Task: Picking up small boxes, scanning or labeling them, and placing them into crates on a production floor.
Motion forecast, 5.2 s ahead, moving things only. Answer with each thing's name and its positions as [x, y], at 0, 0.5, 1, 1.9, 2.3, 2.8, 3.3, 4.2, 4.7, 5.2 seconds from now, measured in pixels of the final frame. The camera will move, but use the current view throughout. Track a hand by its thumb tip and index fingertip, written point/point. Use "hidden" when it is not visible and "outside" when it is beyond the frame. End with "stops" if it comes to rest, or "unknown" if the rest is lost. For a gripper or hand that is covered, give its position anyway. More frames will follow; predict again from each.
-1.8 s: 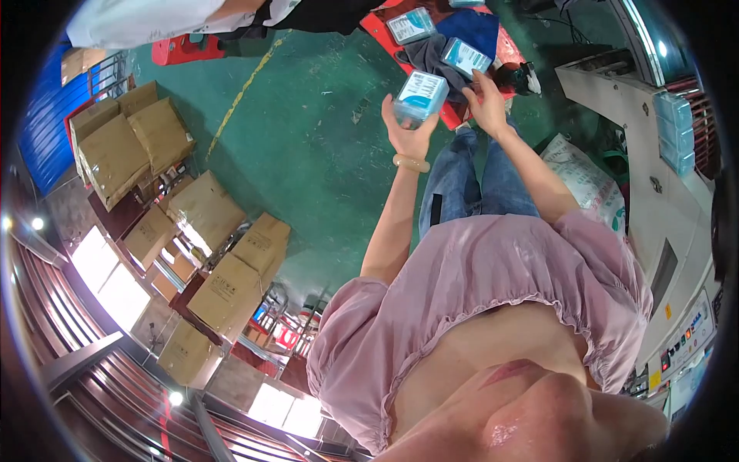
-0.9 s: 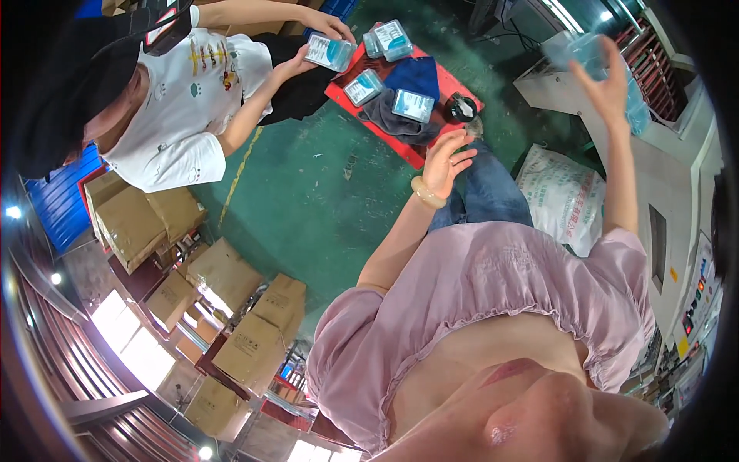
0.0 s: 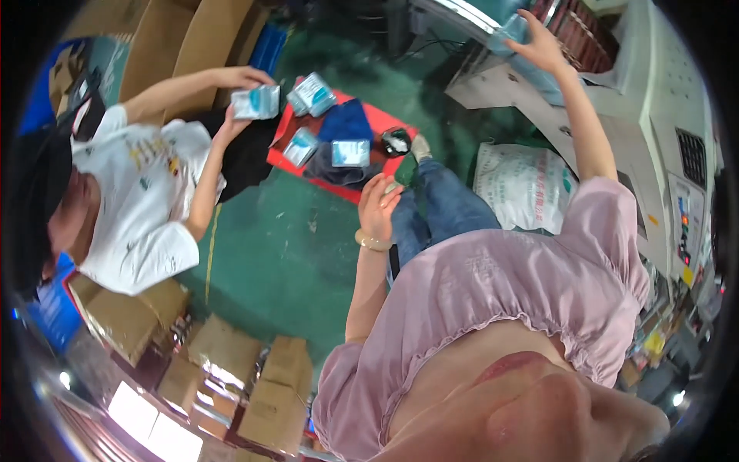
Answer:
clear plastic box with teal label: [508, 35] [514, 30] [521, 21] [504, 32] [504, 32] [504, 32] [504, 32] [504, 32] hidden hidden
clear plastic box with teal label: [255, 103] [255, 103] [255, 103] [311, 152] [333, 169] [337, 172] [335, 202] [343, 208] stops
dark green spray bottle with white nozzle: [395, 142] [395, 142] [395, 142] [395, 134] [370, 180] [411, 129] [401, 136] stops
left hand: [380, 184]/[382, 175] [383, 183]/[385, 174] [374, 181]/[376, 174] [330, 162]/[298, 152] [357, 179]/[323, 168] [357, 181]/[321, 172] [358, 205]/[327, 203] [361, 210]/[335, 202] [358, 212]/[331, 203] [351, 216]/[331, 208]
right hand: [511, 38]/[521, 10] [518, 41]/[532, 8] [506, 39]/[521, 2] [389, 148]/[383, 125] [360, 193]/[357, 176] [394, 132]/[401, 116] [391, 169]/[398, 155] [353, 183]/[353, 180] [355, 169]/[355, 166] [350, 159]/[350, 155]

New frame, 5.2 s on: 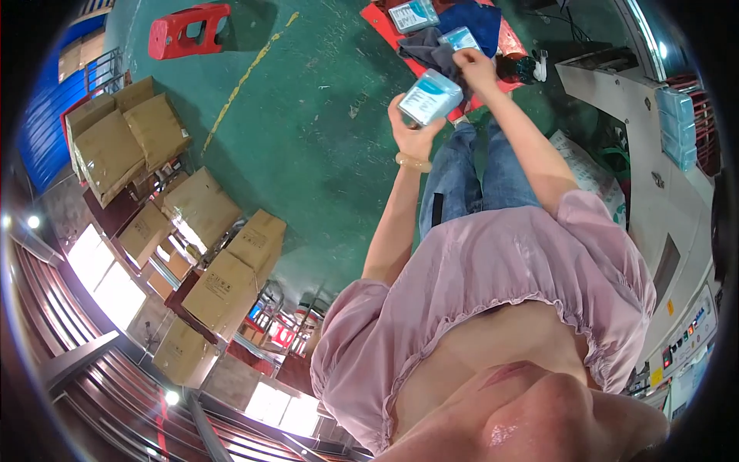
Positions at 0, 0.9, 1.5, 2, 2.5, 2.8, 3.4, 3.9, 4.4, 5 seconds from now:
clear plastic box with teal label: [430, 98] [450, 93] [662, 63] [667, 73] stops
clear plastic box with teal label: [460, 43] [460, 43] [460, 43] [460, 43] [464, 47] [471, 42] [483, 51] [473, 47] [425, 39] [430, 31]
left hand: [432, 114]/[412, 95] [448, 121]/[427, 83] [488, 99]/[482, 77] [460, 84]/[449, 74] [477, 74]/[462, 29] [434, 40]/[473, 38] [481, 88]/[438, 28] [482, 81]/[425, 26] [401, 60]/[446, 38] [397, 52]/[450, 31]
right hand: [453, 59]/[453, 56] [487, 99]/[491, 56] unknown

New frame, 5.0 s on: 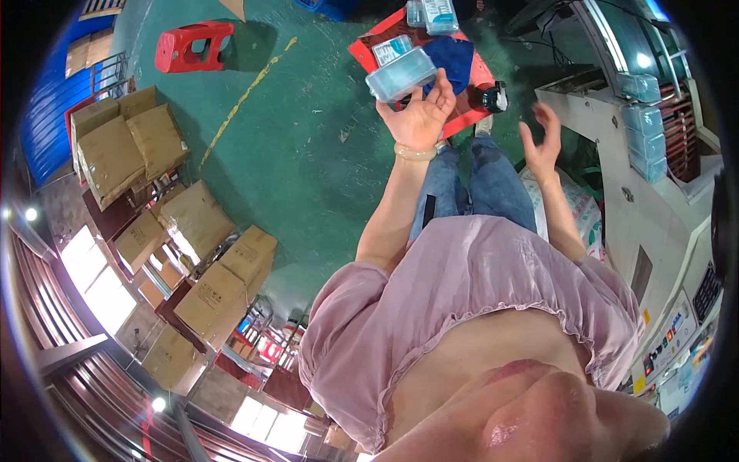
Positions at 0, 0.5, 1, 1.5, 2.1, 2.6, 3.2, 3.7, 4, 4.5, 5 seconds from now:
clear plastic box with teal label: [401, 75] [497, 46] [499, 60] [496, 86] [511, 99] [502, 100] [526, 99] [549, 99] [570, 93] [622, 56] [629, 65]
left hand: [376, 91]/[423, 71] [425, 89]/[471, 86] [459, 91]/[499, 86] [505, 145]/[453, 77] [502, 143]/[456, 96] [515, 152]/[476, 101] [511, 114]/[478, 69] [518, 97]/[545, 113] [532, 114]/[523, 46] [502, 111]/[491, 80] [409, 80]/[388, 65]
right hand: [522, 127]/[539, 104] [527, 56]/[519, 42] [533, 68]/[510, 59] [578, 89]/[536, 49] [564, 95]/[539, 59] [536, 85]/[512, 59] [537, 143]/[581, 109] [565, 128]/[605, 85] [574, 119]/[601, 79] [611, 64]/[635, 44] [520, 123]/[527, 95]

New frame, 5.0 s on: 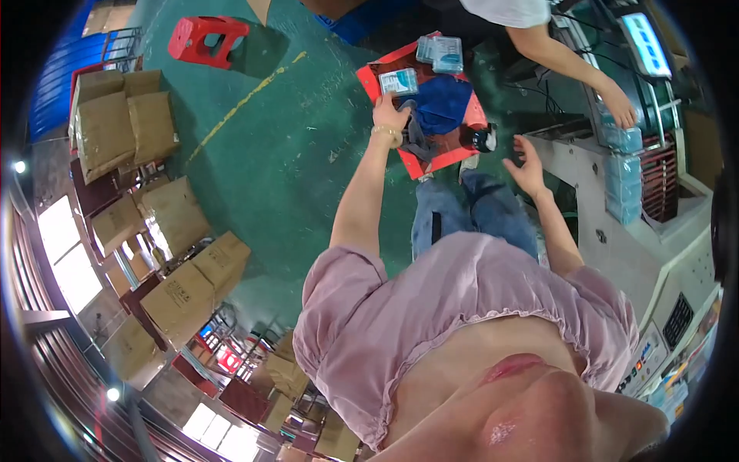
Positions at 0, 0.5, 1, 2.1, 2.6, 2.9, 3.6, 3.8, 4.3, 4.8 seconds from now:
clear plastic box with teal label: [398, 82] [393, 73] [410, 107] [396, 145] [406, 149] [408, 148] [410, 145] [399, 155] [411, 138] [410, 137]
dark green spray bottle with white nozzle: [479, 139] [491, 137] [454, 139] [474, 135] [474, 135] [474, 135] [474, 135] [474, 135] [455, 141] [443, 156]
gray cloth: [415, 133] [415, 133] [415, 133] [415, 133] [398, 116] [398, 114] [397, 115] stops
left hand: [408, 109]/[391, 92] [375, 78]/[400, 76] [415, 126]/[387, 101] [401, 160]/[380, 138] [415, 160]/[399, 137] [417, 159]/[402, 136] [418, 157]/[405, 133] [407, 167]/[389, 143] [416, 155]/[398, 130] [417, 155]/[398, 128]
right hand: [506, 162]/[516, 136] [483, 141]/[498, 119] [441, 143]/[446, 130] [446, 161]/[466, 149] [414, 137]/[413, 130] [420, 135]/[417, 130] [421, 132]/[419, 125] [439, 157]/[453, 144] [451, 147]/[447, 128] [432, 156]/[438, 146]

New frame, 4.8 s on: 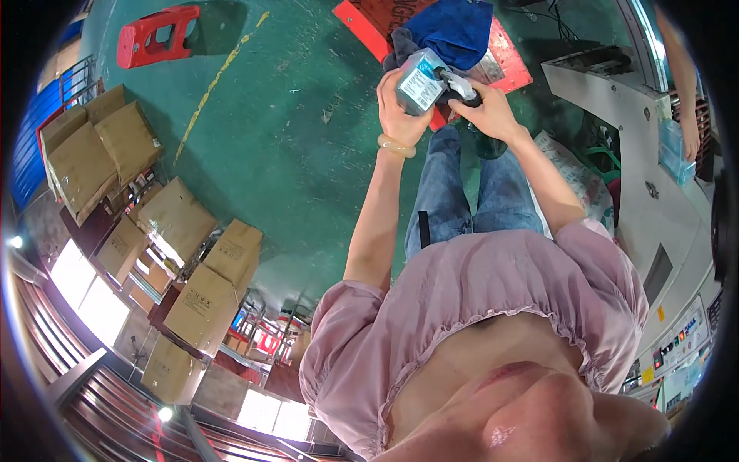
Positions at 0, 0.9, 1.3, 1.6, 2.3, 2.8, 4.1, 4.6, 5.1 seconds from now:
clear plastic box with teal label: [421, 82] [411, 89] [406, 97] [404, 96] [405, 73] [677, 106] [677, 135] stops
clear plastic box with teal label: outside outside outside outside outside outside outside [400, 43] [414, 34]
dark green spray bottle with white nozzle: [470, 102] [495, 77] [495, 77] [495, 77] [495, 77] [495, 77] [493, 74] [509, 63] [528, 86]
gray cloth: [402, 49] [402, 49] [405, 50] [395, 50] [448, 49] stops
left hand: [432, 104]/[402, 72] [419, 108]/[396, 79] [415, 111]/[394, 85] [413, 111]/[391, 84] [416, 108]/[373, 63] [528, 94]/[526, 40] outside [423, 69]/[373, 48] outside
right hand: [453, 103]/[457, 88] [459, 99]/[468, 100] [416, 88]/[417, 84] [411, 78]/[412, 75] [451, 110]/[464, 67] unknown

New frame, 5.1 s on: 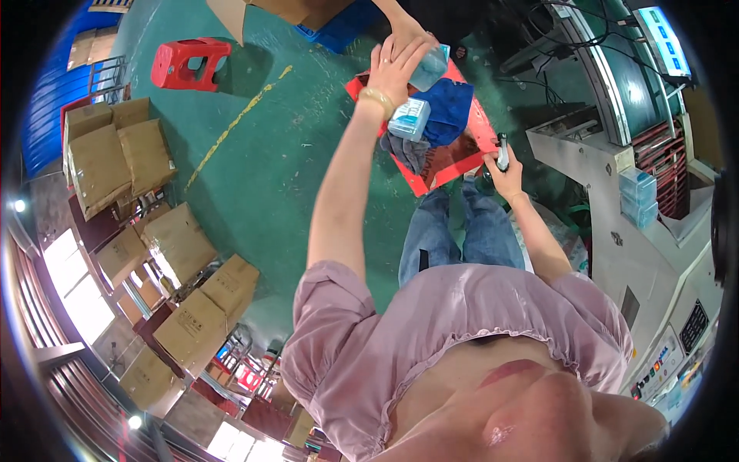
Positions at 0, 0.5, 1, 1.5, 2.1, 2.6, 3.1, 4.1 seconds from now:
clear plastic box with teal label: [428, 67] [456, 115] [440, 134] [400, 176] [405, 189] [416, 182] [424, 174] [421, 173]
dark green spray bottle with white nozzle: [500, 158] [504, 165] [484, 172] [486, 145] stops
gray cloth: [408, 150] [408, 150] [408, 150] [408, 150] [379, 160] [397, 152] [431, 143] [427, 144]
left hand: [403, 80]/[429, 48] [459, 136]/[449, 97] [441, 154]/[434, 121] [409, 192]/[386, 167] [408, 198]/[398, 171] [419, 196]/[406, 164] [425, 195]/[411, 156] [426, 186]/[416, 155]
right hand: [487, 156]/[494, 141] [486, 167]/[486, 149] [467, 170]/[472, 157] [481, 152]/[513, 142] [416, 178]/[416, 171] [427, 171]/[431, 168] [455, 153]/[463, 141] [433, 165]/[439, 165]

